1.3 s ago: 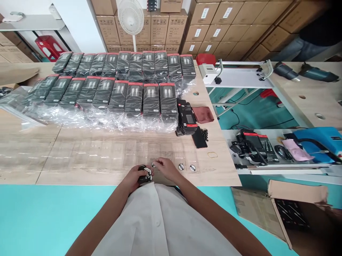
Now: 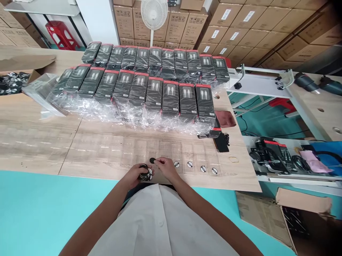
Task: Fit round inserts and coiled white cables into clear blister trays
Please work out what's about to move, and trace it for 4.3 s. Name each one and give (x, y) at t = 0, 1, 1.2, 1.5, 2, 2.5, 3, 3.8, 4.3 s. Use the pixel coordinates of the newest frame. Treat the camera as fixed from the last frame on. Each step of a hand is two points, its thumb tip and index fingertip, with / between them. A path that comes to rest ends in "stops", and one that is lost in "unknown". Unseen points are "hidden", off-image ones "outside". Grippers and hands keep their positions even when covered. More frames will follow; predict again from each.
handful of round black-and-white inserts: (145, 173) (131, 172) (123, 170) (117, 170) (117, 166) (114, 167) (110, 166) (99, 166) (81, 167)
round black-and-white insert: (152, 161) (161, 160) (163, 160) stops
round black-and-white insert: hidden hidden hidden (128, 163) (141, 159) stops
left hand: (150, 169)/(151, 166) (135, 167)/(134, 167) (128, 164)/(127, 165) (124, 163)/(125, 166) (122, 163)/(124, 162) (117, 163)/(121, 160) (116, 159)/(116, 161) (102, 160)/(104, 161) (84, 163)/(89, 159)
right hand: (154, 160)/(153, 162) (153, 158)/(153, 157) (153, 160)/(154, 160) (128, 161)/(130, 164) (141, 159)/(139, 160) (128, 156)/(128, 157) (115, 162)/(117, 160) (105, 155)/(106, 158) (99, 151)/(101, 152)

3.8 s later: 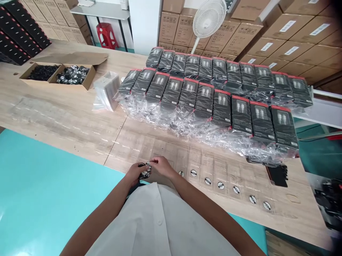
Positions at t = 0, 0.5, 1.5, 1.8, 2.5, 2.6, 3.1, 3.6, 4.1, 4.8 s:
handful of round black-and-white inserts: (145, 171) (128, 167) (125, 165) (118, 163) (96, 147) (94, 146) (88, 144) (90, 145) (86, 145) (82, 142)
left hand: (150, 166)/(148, 166) (132, 165)/(134, 161) (129, 158)/(129, 160) (121, 160)/(124, 157) (102, 144)/(102, 146) (100, 143)/(101, 145) (92, 143)/(97, 141) (93, 139)/(97, 142) (91, 137)/(94, 141) (85, 139)/(89, 140)
right hand: (150, 161)/(150, 163) (144, 154)/(144, 155) (132, 154)/(133, 159) (131, 153)/(131, 155) (122, 145)/(121, 147) (117, 144)/(117, 146) (112, 139)/(112, 144) (100, 140)/(102, 143) (89, 144)/(94, 142) (94, 134)/(94, 138)

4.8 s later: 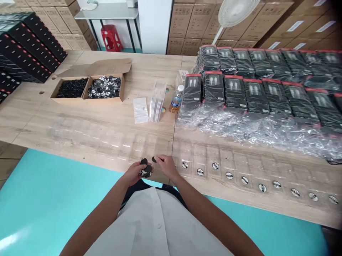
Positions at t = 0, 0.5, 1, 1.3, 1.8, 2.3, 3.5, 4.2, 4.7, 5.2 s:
handful of round black-and-white inserts: (146, 169) (124, 160) (123, 153) (122, 153) (119, 152) (111, 151) (107, 158) (93, 149) (86, 150) (85, 151)
round black-and-white insert: (154, 159) hidden hidden hidden (149, 154) stops
left hand: (148, 165)/(150, 164) (128, 157)/(131, 159) (126, 151)/(130, 152) (127, 150)/(128, 152) (124, 151)/(122, 150) (116, 148)/(115, 148) (111, 154)/(111, 155) (98, 145)/(99, 148) (89, 149)/(92, 149) (90, 145)/(91, 148)
right hand: (155, 157)/(152, 160) (132, 154)/(135, 151) (132, 149)/(133, 150) (134, 147)/(134, 150) (133, 154)/(132, 156) (126, 152)/(127, 153) (116, 154)/(119, 155) (104, 147)/(106, 147) (93, 144)/(96, 144) (97, 145)/(96, 148)

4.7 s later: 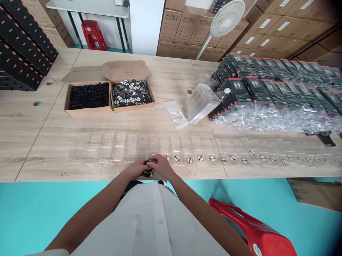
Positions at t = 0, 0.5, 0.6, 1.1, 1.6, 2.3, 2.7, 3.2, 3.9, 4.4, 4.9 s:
handful of round black-and-white inserts: (148, 169) (151, 171) (149, 171) (134, 171) (113, 167) (127, 169) (114, 161) (104, 159) (93, 164) (86, 165) (70, 165)
round black-and-white insert: hidden (155, 164) (153, 162) (140, 156) stops
left hand: (154, 168)/(154, 167) (155, 163)/(153, 166) (153, 165)/(149, 167) (139, 166)/(136, 167) (118, 161)/(117, 162) (133, 163)/(133, 163) (118, 154)/(119, 157) (110, 151)/(112, 155) (98, 155)/(102, 157) (90, 159)/(93, 158) (75, 158)/(77, 160)
right hand: (151, 161)/(151, 160) (156, 161)/(153, 164) (154, 159)/(153, 163) (142, 164)/(140, 164) (144, 156)/(143, 154) (136, 162)/(137, 162) (132, 154)/(131, 154) (111, 152)/(110, 158) (107, 150)/(106, 156) (92, 155)/(94, 159) (92, 153)/(90, 154)

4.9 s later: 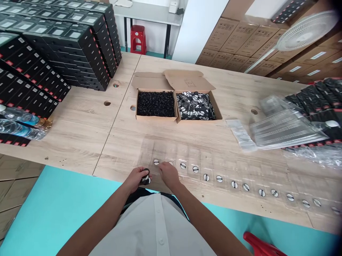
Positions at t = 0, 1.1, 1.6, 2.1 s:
handful of round black-and-white inserts: (145, 177) (164, 187) (196, 216) hidden
left hand: (151, 171)/(149, 172) (167, 192)/(174, 181) unknown
right hand: (160, 167)/(156, 167) (156, 193)/(161, 184) (190, 209)/(194, 213) (213, 234)/(218, 240)

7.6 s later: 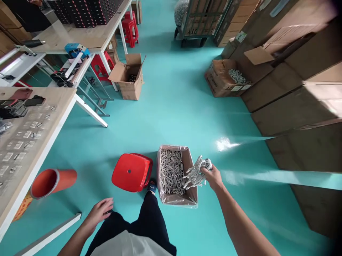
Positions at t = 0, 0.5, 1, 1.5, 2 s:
bunch of coiled white cables: (197, 173) (152, 166) outside outside outside
left hand: (111, 196)/(116, 199) (133, 161)/(155, 162) outside outside outside
right hand: (202, 167)/(202, 164) (152, 174)/(155, 162) outside outside outside

